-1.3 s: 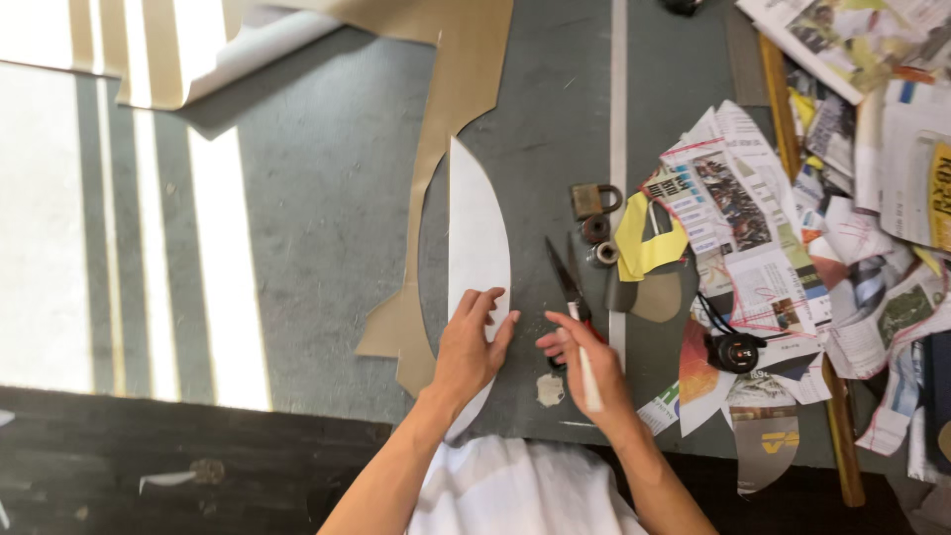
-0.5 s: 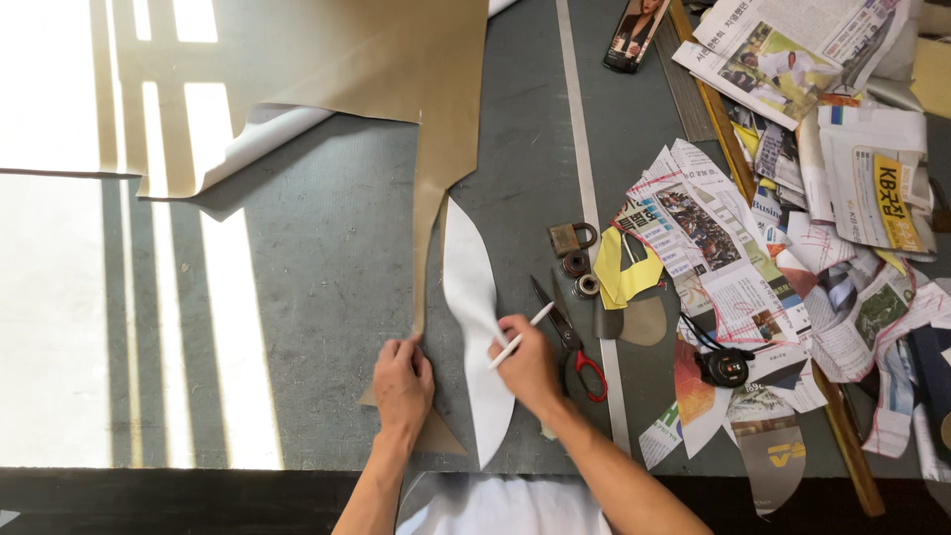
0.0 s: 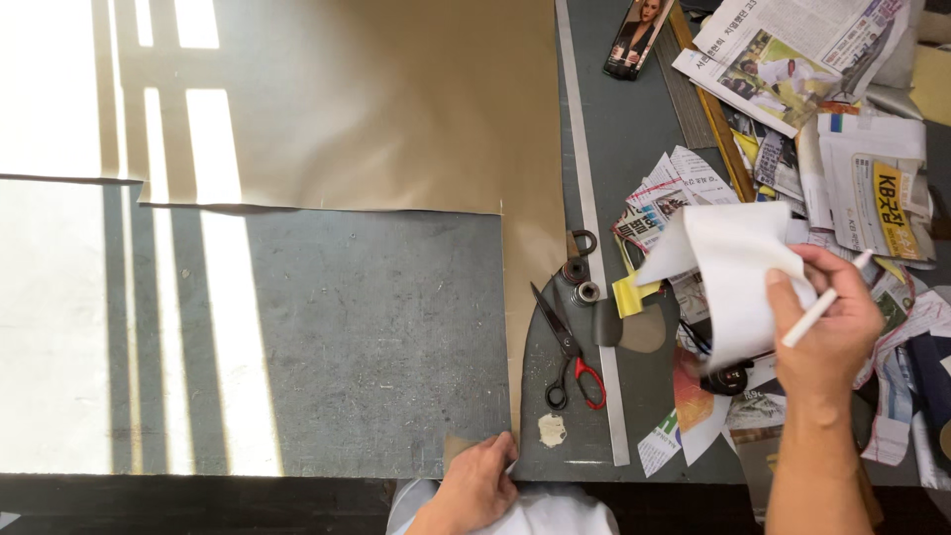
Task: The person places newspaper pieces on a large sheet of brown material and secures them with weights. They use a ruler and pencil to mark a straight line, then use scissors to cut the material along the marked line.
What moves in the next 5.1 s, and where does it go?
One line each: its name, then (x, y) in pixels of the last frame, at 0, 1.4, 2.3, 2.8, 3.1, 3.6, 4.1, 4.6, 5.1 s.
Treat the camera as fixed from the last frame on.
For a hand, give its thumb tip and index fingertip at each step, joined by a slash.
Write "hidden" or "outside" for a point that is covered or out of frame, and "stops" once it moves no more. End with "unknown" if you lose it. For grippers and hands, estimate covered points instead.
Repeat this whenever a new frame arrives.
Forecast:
large brown material sheet with roll: (312, 104) (296, 80) (331, 128) (345, 179) (336, 187) (325, 181) (261, 202) stops
white pencil: (825, 302) (566, 172) (480, 224) (473, 302) (472, 328) (516, 325) (650, 378) (653, 345) (653, 345)
left hand: (501, 478)/(509, 454) (213, 160)/(218, 157) (257, 129)/(260, 122) (244, 140)/(247, 129) (232, 162)/(234, 148) (245, 220)/(238, 193) (482, 396)/(485, 365) (496, 430)/(491, 394) (465, 432)/(470, 407)
right hand: (770, 274)/(791, 255) (551, 161)/(569, 142) (466, 213)/(484, 190) (457, 287)/(478, 263) (457, 313)/(480, 289) (504, 327)/(508, 292) (646, 391)/(643, 389) (698, 340)/(681, 324) (725, 288)/(744, 270)

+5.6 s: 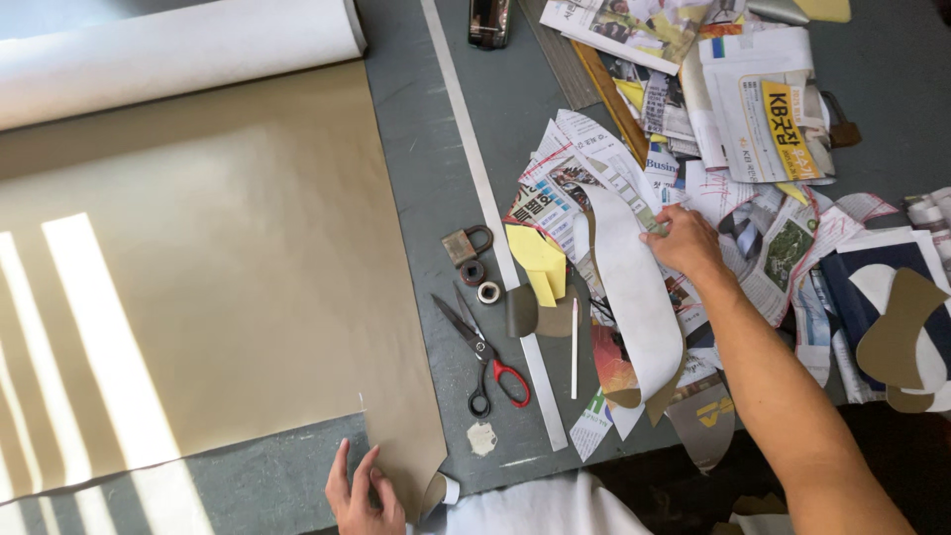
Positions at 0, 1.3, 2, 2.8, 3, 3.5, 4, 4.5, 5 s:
narrow newspaper pattern with crowd photo: (576, 184) (314, 394) (290, 355) (262, 361) (262, 360) (268, 361) (246, 337) (212, 273) (222, 266)
curved newspaper pattern with green and blue stripes: (648, 220) (648, 220) (648, 220) (648, 220) (648, 220) (648, 220) (648, 220) (643, 216) (704, 184)
left hand: (372, 472)/(374, 450) (286, 423)/(304, 395) (195, 384)/(201, 377) (165, 398)/(155, 401) (171, 399)/(159, 402) (164, 405)/(121, 404) (283, 362)/(254, 332) (272, 300)/(246, 274) (282, 314)/(256, 284)
right hand: (644, 238)/(661, 217) (322, 331)/(319, 329) (378, 353)/(374, 325) (338, 385)/(327, 354) (341, 381)/(330, 353) (387, 361)/(379, 334) (683, 273)/(709, 254) (697, 245)/(714, 245) (827, 197)/(840, 194)

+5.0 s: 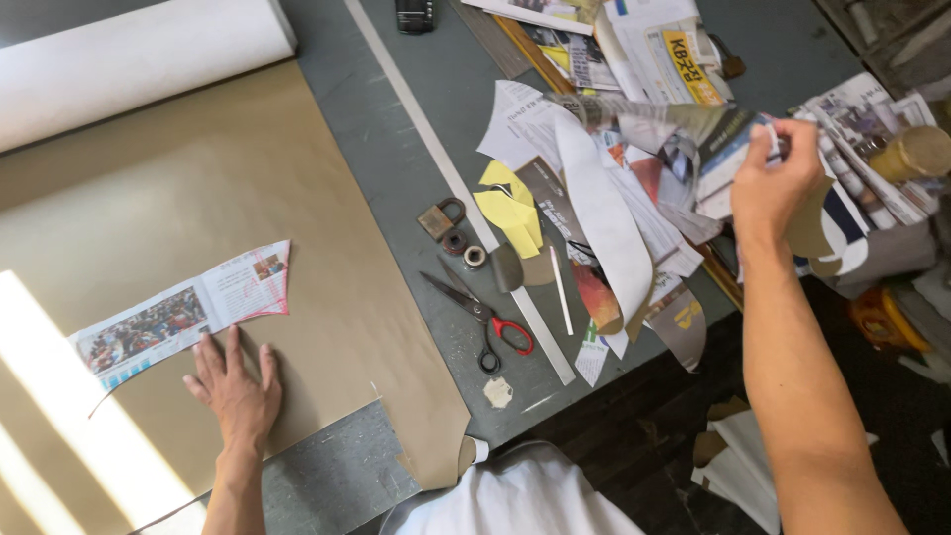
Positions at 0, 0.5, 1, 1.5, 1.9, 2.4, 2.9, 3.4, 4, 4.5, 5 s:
narrow newspaper pattern with crowd photo: (181, 320) (176, 327) (176, 327) (176, 327) (176, 327) (176, 327) (164, 362) (149, 405) (183, 365) stops
curved newspaper pattern with green and blue stripes: (676, 141) (463, 270) (423, 309) (318, 363) (274, 373) (214, 361) (202, 330) (164, 301) (179, 295) stops
large newspaper pattern with red lines and 'Market' print: (580, 193) (580, 193) (580, 193) (580, 193) (580, 193) (580, 193) (580, 193) (580, 193) (648, 204) (775, 158) (552, 224)
left hand: (269, 353)/(230, 329) (434, 352)/(359, 290) (374, 340)/(366, 301) (188, 388)/(188, 383) (160, 399)/(150, 389) (288, 387)/(258, 358) (291, 352)/(254, 325) (244, 327)/(183, 303) (341, 383)/(290, 361) (370, 389)/(322, 364) (393, 383)/(367, 351)
right hand: (758, 138)/(768, 134) (443, 334)/(425, 315) (502, 314)/(485, 298) (387, 282)/(384, 268) (370, 354)/(355, 325) (348, 374)/(331, 345) (566, 260)/(568, 235) (731, 273)/(740, 267) (759, 234)/(773, 231) (889, 122)/(887, 119) (515, 400)/(522, 347)

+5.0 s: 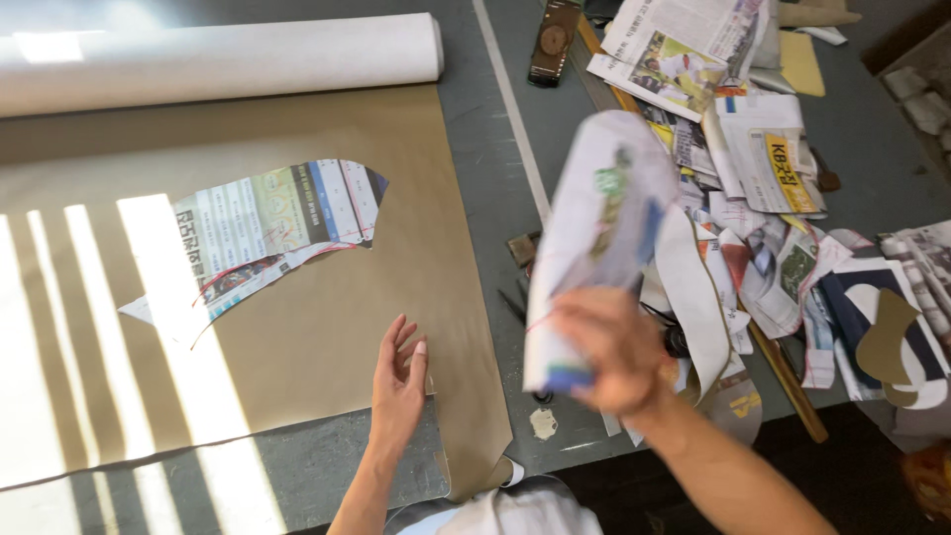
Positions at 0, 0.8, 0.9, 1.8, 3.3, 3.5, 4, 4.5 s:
large newspaper pattern with red lines and 'Market' print: (602, 238) (355, 306) (355, 327) (347, 333) (310, 368) (323, 368) (334, 352) (327, 352)
left hand: (421, 349)/(404, 317) (267, 353)/(211, 339) (262, 372)/(219, 355) (251, 385)/(211, 379) (156, 338)/(155, 339) (188, 330)/(160, 322) (359, 389)/(327, 359) (354, 393)/(321, 362)
right hand: (543, 370)/(563, 319) (487, 287)/(496, 280) (472, 297)/(479, 289) (453, 327)/(451, 296) (449, 361)/(446, 350) (443, 342)/(446, 329) (469, 342)/(478, 326) (469, 352)/(487, 344)

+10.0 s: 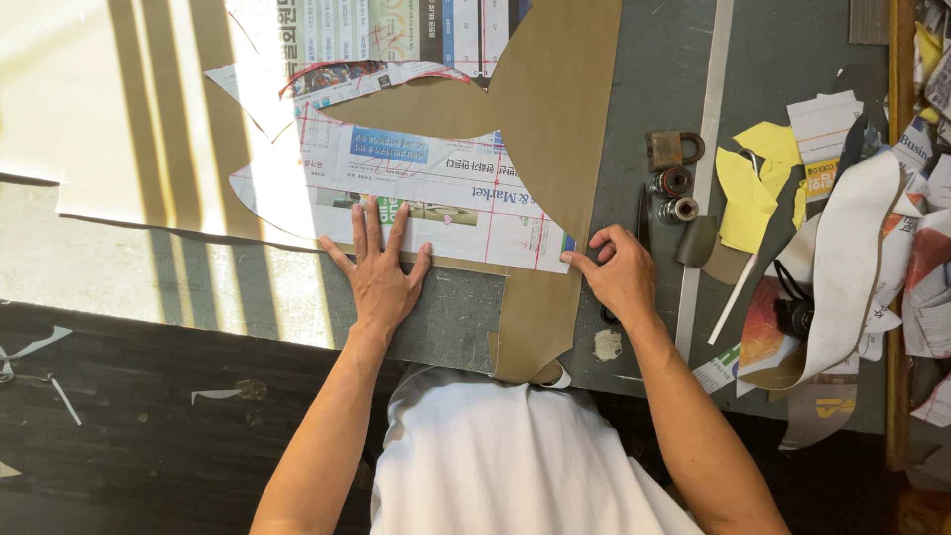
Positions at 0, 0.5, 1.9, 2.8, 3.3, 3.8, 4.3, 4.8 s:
brass padlock: (673, 149) (673, 149) (673, 149) (683, 135) (647, 133) (513, 197) (510, 189) (510, 189)
left hand: (427, 251)/(403, 207) (427, 252)/(403, 207) (431, 250)/(407, 206) (445, 249)/(413, 200) (448, 248)/(415, 200) (439, 245)/(405, 195) (413, 244)/(395, 197) (351, 121)/(355, 89)
right hand: (563, 260)/(598, 249) (563, 262)/(596, 253) (570, 258)/(601, 249) (650, 150)/(694, 133) (639, 155)/(650, 115) (508, 219)/(501, 176) (374, 163)/(389, 125) (681, 184)/(708, 165)

